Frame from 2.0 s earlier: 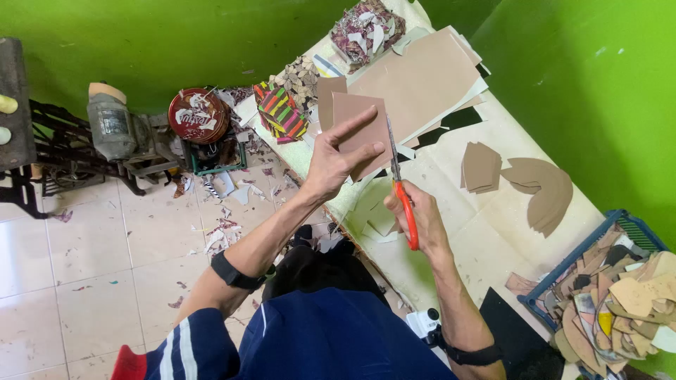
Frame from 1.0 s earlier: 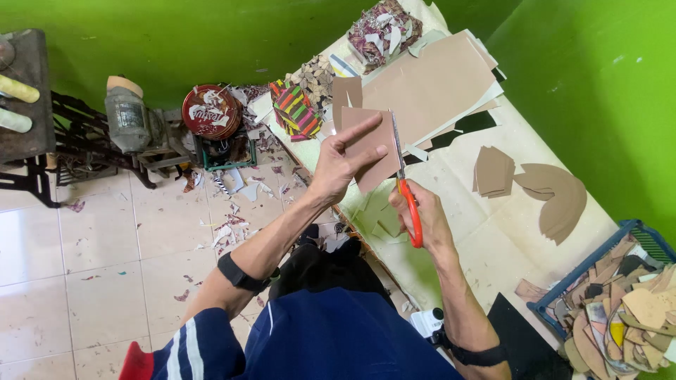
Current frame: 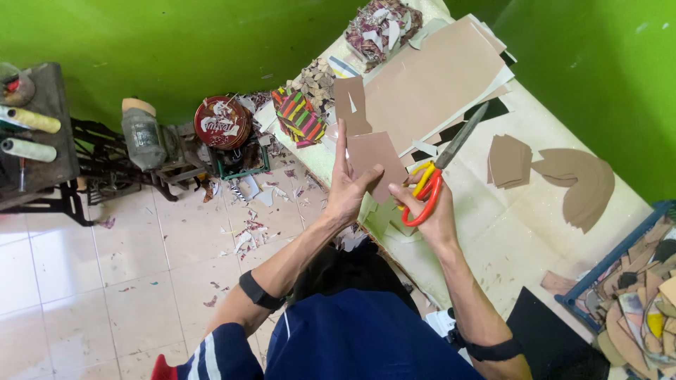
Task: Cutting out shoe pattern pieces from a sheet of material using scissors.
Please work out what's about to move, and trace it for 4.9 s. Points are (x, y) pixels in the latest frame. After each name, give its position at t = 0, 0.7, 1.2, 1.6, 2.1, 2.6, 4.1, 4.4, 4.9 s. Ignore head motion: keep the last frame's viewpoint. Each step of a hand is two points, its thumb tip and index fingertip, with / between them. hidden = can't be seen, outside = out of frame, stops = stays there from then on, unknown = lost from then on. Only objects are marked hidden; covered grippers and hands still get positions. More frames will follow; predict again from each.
red and yellow handled scissors: (439, 165) (551, 181) (521, 183) (457, 152) (420, 175) (426, 219) (395, 223) (404, 227) (428, 224)
small brown leather pattern piece: (377, 164) (503, 166) (504, 155) stops
glossy brown leather strip: (352, 110) (352, 110) (352, 110) (352, 110) (352, 110) (352, 110) (360, 117) (360, 114) (364, 127)
white and brown offcut scraps: (402, 231) (402, 231) (402, 231) (402, 231) (403, 237) (378, 249) hidden hidden hidden
left hand: (380, 170)/(340, 120) (369, 163)/(361, 142) (398, 163)/(392, 131) (402, 222)/(415, 203) (355, 151)/(357, 141) (384, 112)/(378, 85) (362, 135)/(351, 118) (365, 139)/(350, 118) (367, 136)/(374, 129)
right hand: (393, 187)/(412, 184) (514, 186)/(527, 189) (501, 193)/(515, 191) (459, 173)/(468, 154) (422, 191)/(435, 165) (423, 236)/(447, 214) (383, 232)/(394, 229) (392, 237)/(402, 232) (418, 239)/(429, 228)

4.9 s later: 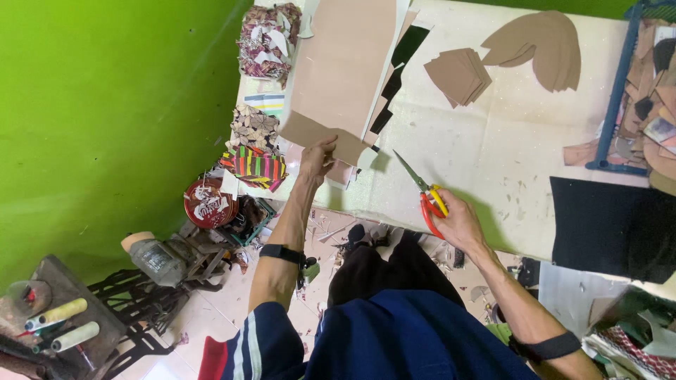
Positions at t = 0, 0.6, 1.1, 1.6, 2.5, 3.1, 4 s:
red and yellow handled scissors: (426, 190) (418, 178) (404, 169) (410, 163) (413, 157) (415, 167) (409, 224)
glossy brown leather strip: (325, 139) (325, 137) (328, 158) (341, 147) (336, 176) (326, 202) (317, 241)
left hand: (332, 146)/(333, 136) (357, 128)/(313, 96) (365, 138)/(322, 108) (373, 133)/(328, 103) (386, 146)/(346, 117) (382, 161)/(326, 129) (352, 209)/(331, 151)
right hand: (425, 209)/(429, 193) (406, 203)/(415, 191) (393, 192)/(407, 190) (395, 189)/(422, 187) (397, 181)/(414, 178) (400, 189)/(419, 196) (405, 246)/(418, 244)

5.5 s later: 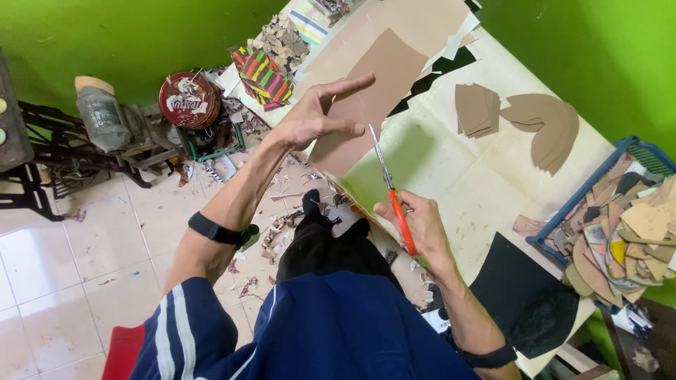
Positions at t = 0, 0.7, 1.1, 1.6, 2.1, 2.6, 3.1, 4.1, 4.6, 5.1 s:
red and yellow handled scissors: (391, 189) (387, 183) (382, 183) (383, 179) (397, 187) (415, 195) (406, 174) (406, 157) (404, 154) (405, 151)
glossy brown leather strip: (369, 100) (370, 107) (369, 121) (377, 134) (389, 166) hidden hidden hidden hidden hidden
brown leather piece with pointed corner: hidden hidden hidden hidden hidden (352, 170) (379, 119) (375, 69) (373, 74) (375, 89)
left hand: (359, 135)/(373, 79) (359, 146)/(374, 88) (359, 146)/(374, 90) (362, 159)/(379, 90) (383, 171)/(409, 128) (355, 146)/(363, 143) (372, 129)/(376, 97) (393, 103)/(384, 58) (390, 112)/(383, 66) (393, 112)/(387, 67)
right hand: (374, 206)/(390, 218) (371, 199)/(385, 212) (368, 198)/(380, 210) (369, 193)/(383, 205) (392, 196)/(398, 217) (408, 199)/(412, 223) (394, 183)/(401, 203) (390, 172)/(396, 173) (387, 166)/(395, 175) (386, 168)/(402, 180)

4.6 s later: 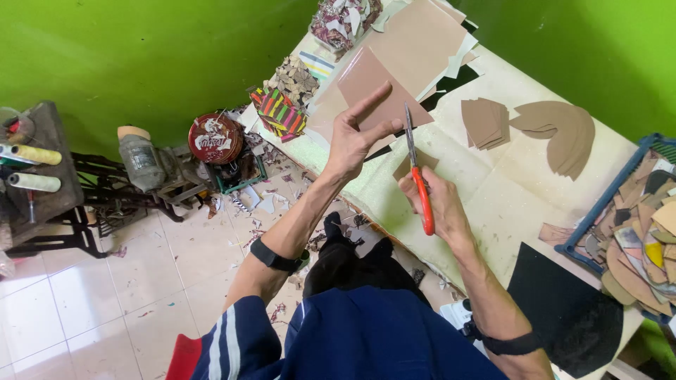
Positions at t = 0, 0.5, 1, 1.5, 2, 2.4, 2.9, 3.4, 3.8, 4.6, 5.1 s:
red and yellow handled scissors: (415, 167) (416, 164) (414, 165) (401, 168) (405, 157) (443, 150) (466, 152) (518, 135) (502, 150) (454, 147) (402, 154)
brown leather piece with pointed corner: (380, 96) (381, 110) (382, 121) (369, 136) (361, 160) (384, 161) (404, 155) (468, 133) (479, 117) stops
brown leather piece with pointed corner: (418, 165) (418, 165) (418, 165) (418, 165) (418, 165) (418, 165) (418, 165) (418, 165) (417, 159) (389, 58) (356, 68)
left hand: (398, 129)/(388, 88) (401, 128)/(392, 88) (394, 131)/(384, 95) (380, 146)/(368, 111) (364, 172)/(333, 111) (372, 166)/(369, 135) (394, 144)/(397, 128) (405, 166)/(402, 151) (402, 174)/(410, 135) (396, 80)/(383, 58) (387, 104)/(358, 55)
right hand: (399, 180)/(408, 188) (399, 182)/(416, 192) (399, 182)/(420, 193) (388, 181)/(403, 198) (388, 177)/(404, 185) (411, 172)/(427, 171) (434, 169)/(444, 170) (487, 145)/(500, 147) (483, 160)/(493, 160) (434, 161)/(444, 163) (401, 182)/(395, 172)

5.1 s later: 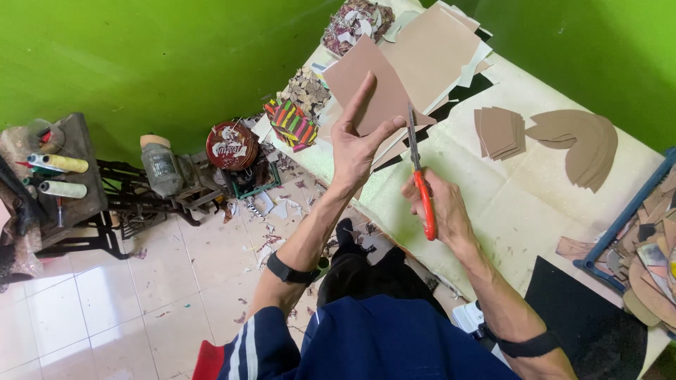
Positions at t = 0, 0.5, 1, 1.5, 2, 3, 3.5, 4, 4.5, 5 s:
red and yellow handled scissors: (417, 170) (417, 170) (412, 174) (412, 165) (414, 159) (424, 157) (483, 144) (447, 147) (411, 171) (408, 170)
brown leather piece with pointed corner: (370, 88) (365, 94) (362, 100) (366, 109) (374, 123) (378, 147) (393, 145) (371, 121) (358, 106) (355, 109)
left hand: (401, 123)/(372, 74) (397, 127)/(368, 82) (387, 128)/(368, 90) (391, 140)/(373, 99) (394, 151)/(378, 105) (392, 169)/(383, 122) (388, 158)/(353, 110) (396, 143)/(391, 117) (391, 133)/(372, 98) (389, 132)/(370, 98)
right hand: (417, 198)/(410, 189) (398, 186)/(414, 191) (394, 192)/(415, 204) (394, 182)/(414, 194) (398, 175)/(409, 181) (406, 175)/(426, 190) (425, 163)/(442, 155) (423, 158)/(423, 162) (411, 203)/(405, 191) (390, 192)/(406, 193)

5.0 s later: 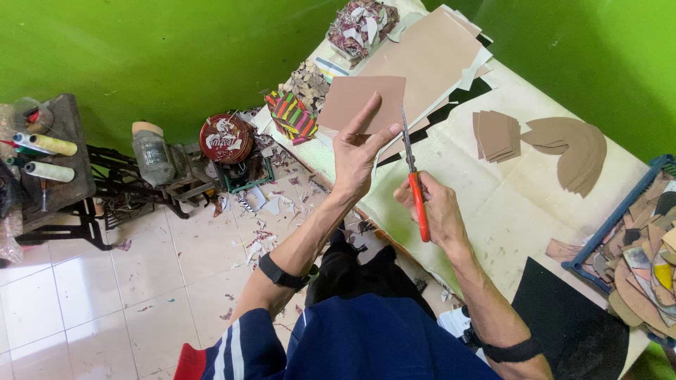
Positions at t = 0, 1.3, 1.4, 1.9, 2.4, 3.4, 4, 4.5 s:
brown leather piece with pointed corner: (364, 106) (363, 115) (357, 114) (354, 121) (359, 124) (356, 125) (362, 138) (362, 138)
left hand: (396, 131)/(379, 96) (393, 143)/(382, 108) (386, 137)/(374, 103) (371, 147)/(367, 99) (376, 152)/(371, 103) (374, 152)/(368, 104) (375, 147)/(368, 110) (373, 146)/(365, 110)
right hand: (393, 191)/(407, 194) (393, 182)/(413, 196) (395, 186)/(406, 194) (398, 200)/(401, 203) (397, 199)/(405, 204) (395, 201)/(415, 213) (389, 190)/(399, 200) (386, 193)/(402, 204)

